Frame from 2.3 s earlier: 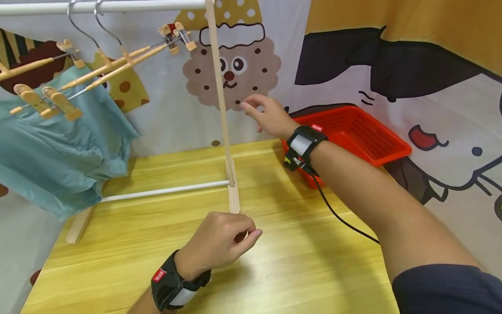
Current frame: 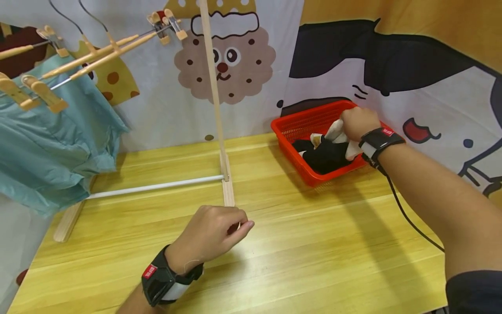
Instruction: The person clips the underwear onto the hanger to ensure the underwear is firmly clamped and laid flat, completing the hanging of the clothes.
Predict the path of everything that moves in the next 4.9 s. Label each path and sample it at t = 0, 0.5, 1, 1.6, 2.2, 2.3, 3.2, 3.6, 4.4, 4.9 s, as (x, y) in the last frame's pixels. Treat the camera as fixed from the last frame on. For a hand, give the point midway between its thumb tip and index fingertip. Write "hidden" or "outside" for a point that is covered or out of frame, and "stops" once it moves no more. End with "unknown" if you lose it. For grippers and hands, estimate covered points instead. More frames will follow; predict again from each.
cream boxer briefs: (339, 133) (341, 115) (314, 107) (261, 167) (239, 220) (238, 221) (244, 218) (238, 209) (235, 195) (229, 188)
left hand: (249, 230) (249, 230) (247, 230) (241, 200) (228, 176) (232, 180) (236, 205) (221, 203) (186, 169) (180, 164)
right hand: (349, 122) (357, 91) (348, 69) (280, 113) (246, 172) (246, 175) (266, 168) (278, 169) (282, 176) (282, 164)

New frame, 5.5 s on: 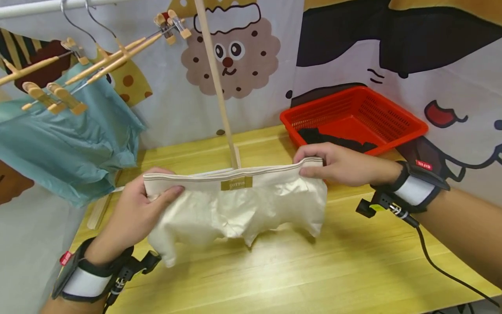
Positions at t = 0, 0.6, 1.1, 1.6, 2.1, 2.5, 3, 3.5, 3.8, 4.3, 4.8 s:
cream boxer briefs: (239, 209) (249, 241) (246, 229) stops
wooden clip hanger: (107, 59) (107, 59) (107, 59) (107, 59) (107, 59) (107, 59) (107, 59) (107, 59) (110, 61) (122, 61) (133, 56)
left hand: (182, 185) (201, 205) (194, 197) (198, 200) (199, 199) (199, 197) (161, 123) (36, 57) (66, 78) (96, 84) (100, 70)
right hand: (301, 172) (292, 192) (281, 182) (284, 182) (291, 182) stops

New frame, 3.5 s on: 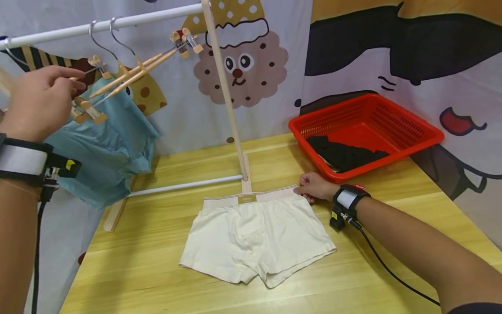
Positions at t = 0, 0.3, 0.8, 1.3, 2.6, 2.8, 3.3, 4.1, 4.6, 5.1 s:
wooden clip hanger: (127, 76) (129, 75) (140, 75) (150, 70) (108, 149) (128, 172) (186, 205) (248, 186) stops
left hand: (67, 74) (91, 92) (116, 96) (120, 84) (71, 175) (91, 196) (151, 219) (219, 195) (222, 186) (224, 188)
right hand: (302, 191) (302, 191) (303, 191) (303, 191) (302, 189) (302, 189) (303, 189) (288, 178) (296, 176) (295, 177)

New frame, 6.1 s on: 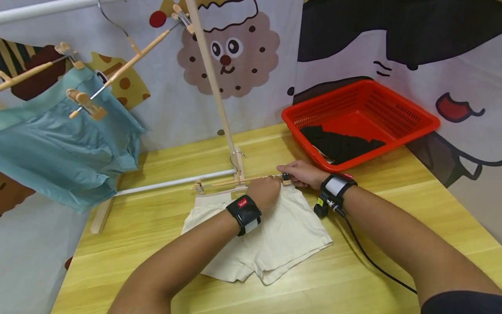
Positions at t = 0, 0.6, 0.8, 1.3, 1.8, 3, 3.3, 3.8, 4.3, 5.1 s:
cream boxer briefs: (263, 239) (262, 245) (262, 245) (260, 245) (259, 245) (257, 243) (252, 241) stops
left hand: (277, 188) (281, 196) (281, 198) (285, 197) (285, 193) (278, 190) (241, 195) (199, 203) (200, 201) (199, 205)
right hand: (288, 174) (284, 178) (283, 178) (288, 177) (288, 176) (285, 178) (288, 178) (287, 181) (287, 183) (212, 187)

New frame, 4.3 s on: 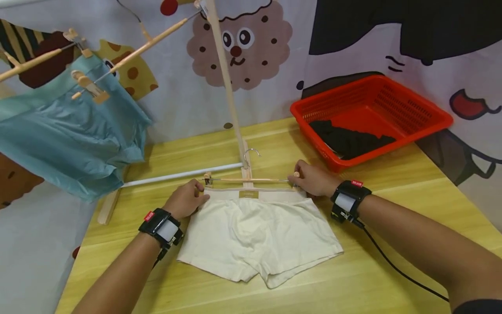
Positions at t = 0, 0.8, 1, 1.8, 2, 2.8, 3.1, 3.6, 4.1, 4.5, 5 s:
right hand: (296, 178) (220, 181) (214, 180) (205, 181) (206, 180) (205, 177) (205, 179) (204, 180) (240, 176) (280, 184) (283, 187)

